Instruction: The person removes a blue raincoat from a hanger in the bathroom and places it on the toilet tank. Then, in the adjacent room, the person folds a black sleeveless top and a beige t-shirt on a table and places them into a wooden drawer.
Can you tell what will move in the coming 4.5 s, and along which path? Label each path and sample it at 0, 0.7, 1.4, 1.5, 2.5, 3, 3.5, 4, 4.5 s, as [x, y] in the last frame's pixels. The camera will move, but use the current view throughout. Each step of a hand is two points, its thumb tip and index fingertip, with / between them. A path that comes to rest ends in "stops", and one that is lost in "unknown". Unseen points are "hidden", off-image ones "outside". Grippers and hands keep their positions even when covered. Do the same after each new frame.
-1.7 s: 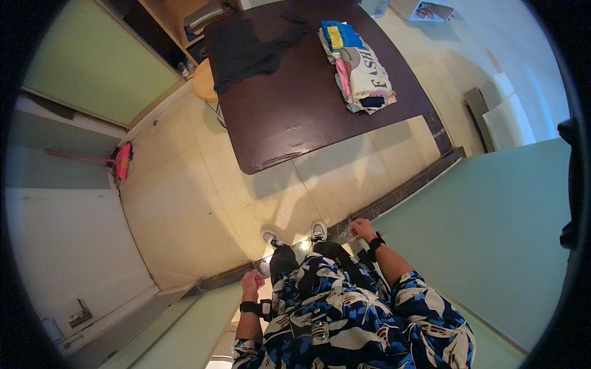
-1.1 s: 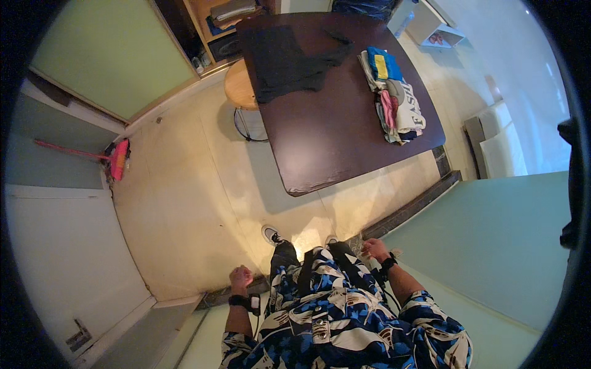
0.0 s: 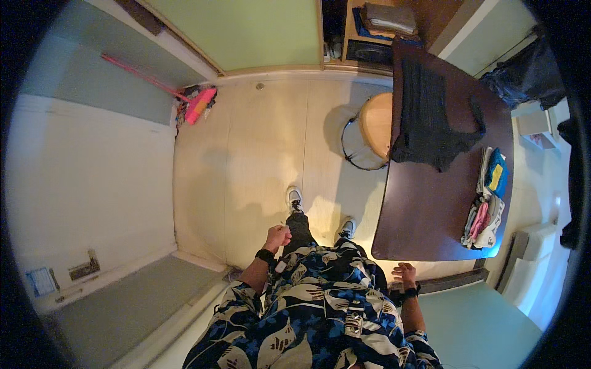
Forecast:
left hand: [288, 226]/[288, 231] [257, 156]/[253, 159] [392, 101]/[392, 99] [398, 101]/[399, 99] [440, 94]/[447, 97] [449, 98]/[453, 99] [410, 92]/[426, 91] [431, 135]/[445, 132] [427, 137]/[441, 134]
right hand: [401, 263]/[398, 264] [371, 230]/[366, 231] [431, 154]/[436, 155] [433, 152]/[439, 154] [416, 149]/[431, 156] [418, 147]/[434, 153] [417, 150]/[433, 155] [418, 144]/[431, 150] [429, 145]/[440, 148]

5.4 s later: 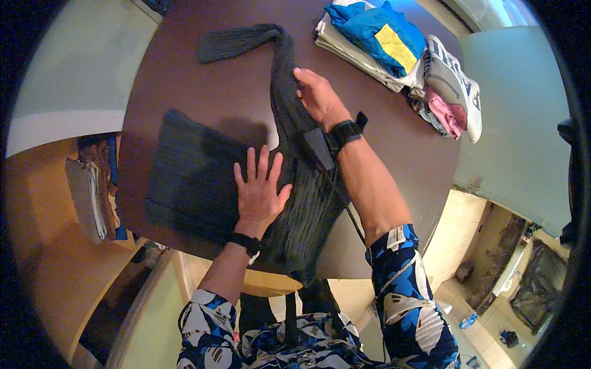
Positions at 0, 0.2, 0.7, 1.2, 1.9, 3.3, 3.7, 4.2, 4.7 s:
black ribbed knit top: [259, 184] [264, 184] [266, 187] [271, 201] [273, 207] [272, 200] [280, 202] [272, 202] [271, 199]
left hand: [287, 187]/[279, 154] [288, 187]/[279, 154] [285, 189]/[276, 154] [279, 185]/[270, 155] [276, 179]/[270, 152] [285, 177]/[278, 150] [280, 174]/[276, 148] [277, 173]/[275, 149] [275, 171]/[274, 149]
right hand: [295, 68]/[288, 71] [291, 52]/[282, 54] [287, 28]/[285, 18] [351, 144]/[333, 94] [322, 216]/[325, 206] [308, 277]/[310, 265] [309, 324]/[304, 314] [298, 316]/[297, 309] [303, 314]/[302, 310]

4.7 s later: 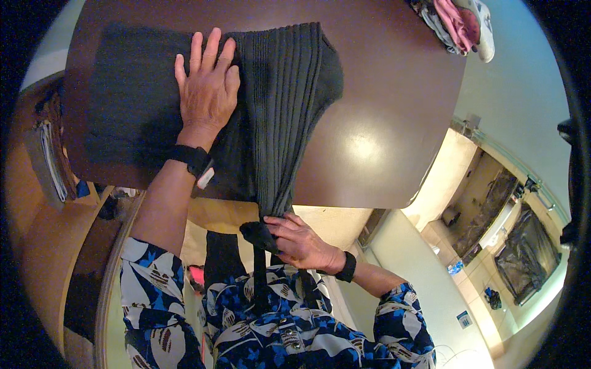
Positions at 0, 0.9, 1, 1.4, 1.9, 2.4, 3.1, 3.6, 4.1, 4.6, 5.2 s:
right hand: [280, 255]/[279, 249] [269, 297]/[263, 289] [271, 304]/[266, 297] [268, 274]/[265, 266] [287, 201]/[284, 180] [284, 200]/[295, 195] [263, 204]/[275, 202] [269, 208]/[273, 200] [280, 234]/[287, 225] [282, 224]/[289, 223] [273, 236]/[272, 226]

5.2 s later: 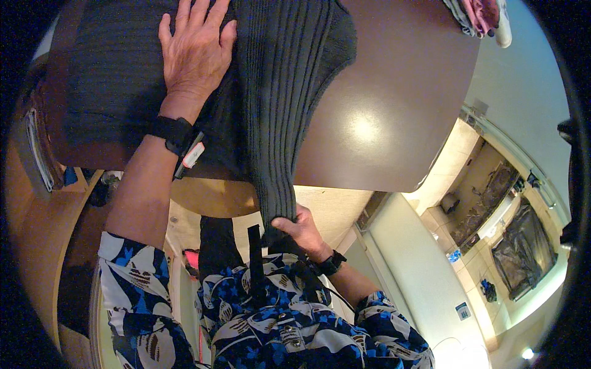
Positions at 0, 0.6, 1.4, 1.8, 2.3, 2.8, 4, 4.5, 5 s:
black ribbed knit top: [231, 83] [232, 81] [234, 78] [229, 77] [207, 76] [212, 77] [208, 78] [207, 74] [200, 71]
right hand: [271, 220]/[270, 209] [263, 239]/[256, 235] [310, 141]/[318, 125] [326, 100]/[332, 88] [306, 13]/[313, 1] [280, 13]/[288, 3] [269, 4]/outside [344, 89]/[339, 83] [314, 98]/[306, 101]

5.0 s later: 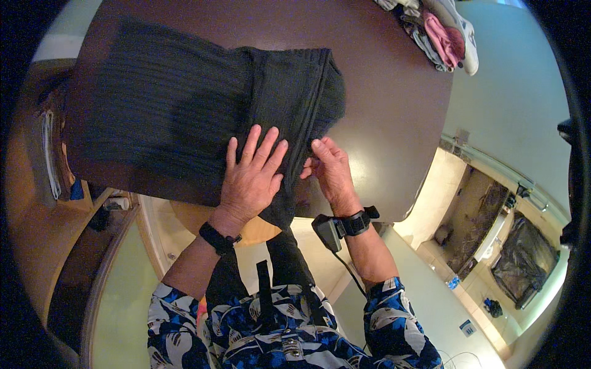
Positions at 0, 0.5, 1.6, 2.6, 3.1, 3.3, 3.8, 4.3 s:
black ribbed knit top: [222, 113] [224, 112] [254, 125] [235, 114] [237, 112] stops
left hand: [275, 177]/[284, 143] [287, 177]/[292, 145] [311, 222]/[331, 193] [224, 190]/[223, 180] [204, 185]/[199, 176] [231, 139]/[223, 130] [249, 90]/[236, 79] [225, 63]/[227, 51]
right hand: [315, 141]/[308, 143] [337, 85]/[329, 84] [375, 98]/[370, 94] [290, 117]/[289, 94] [291, 124]/[281, 96] [283, 127]/[283, 95] [273, 136]/[275, 98] [266, 138]/[270, 100]

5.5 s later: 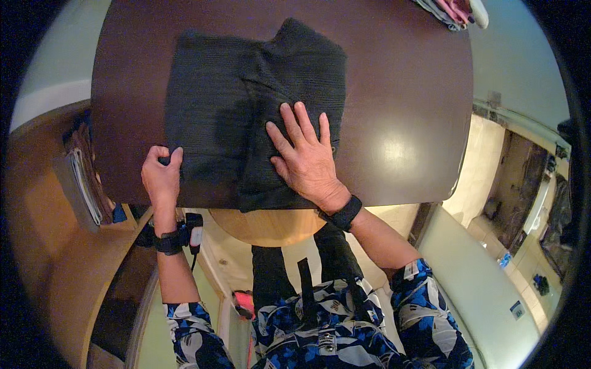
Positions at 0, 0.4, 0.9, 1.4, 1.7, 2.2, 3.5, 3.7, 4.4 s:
black ribbed knit top: [254, 111] [257, 115] [253, 116] [261, 122] [283, 129] [277, 119] [288, 115] [284, 113] [274, 113]
left hand: [176, 150]/[166, 154] [177, 162]/[173, 149] [158, 109]/[172, 108] [186, 59]/[179, 49] [318, 92]/[317, 80] [303, 120]/[315, 85] [287, 154]/[279, 114] [286, 150]/[275, 111] [229, 129]/[214, 102]
right hand: [278, 159]/[273, 126] [221, 208]/[212, 158] [212, 195]/[198, 164] [237, 222]/[244, 193] [280, 205]/[281, 198] [288, 205]/[282, 206] [304, 132]/[307, 122] [301, 128]/[303, 114] [287, 124]/[290, 110]

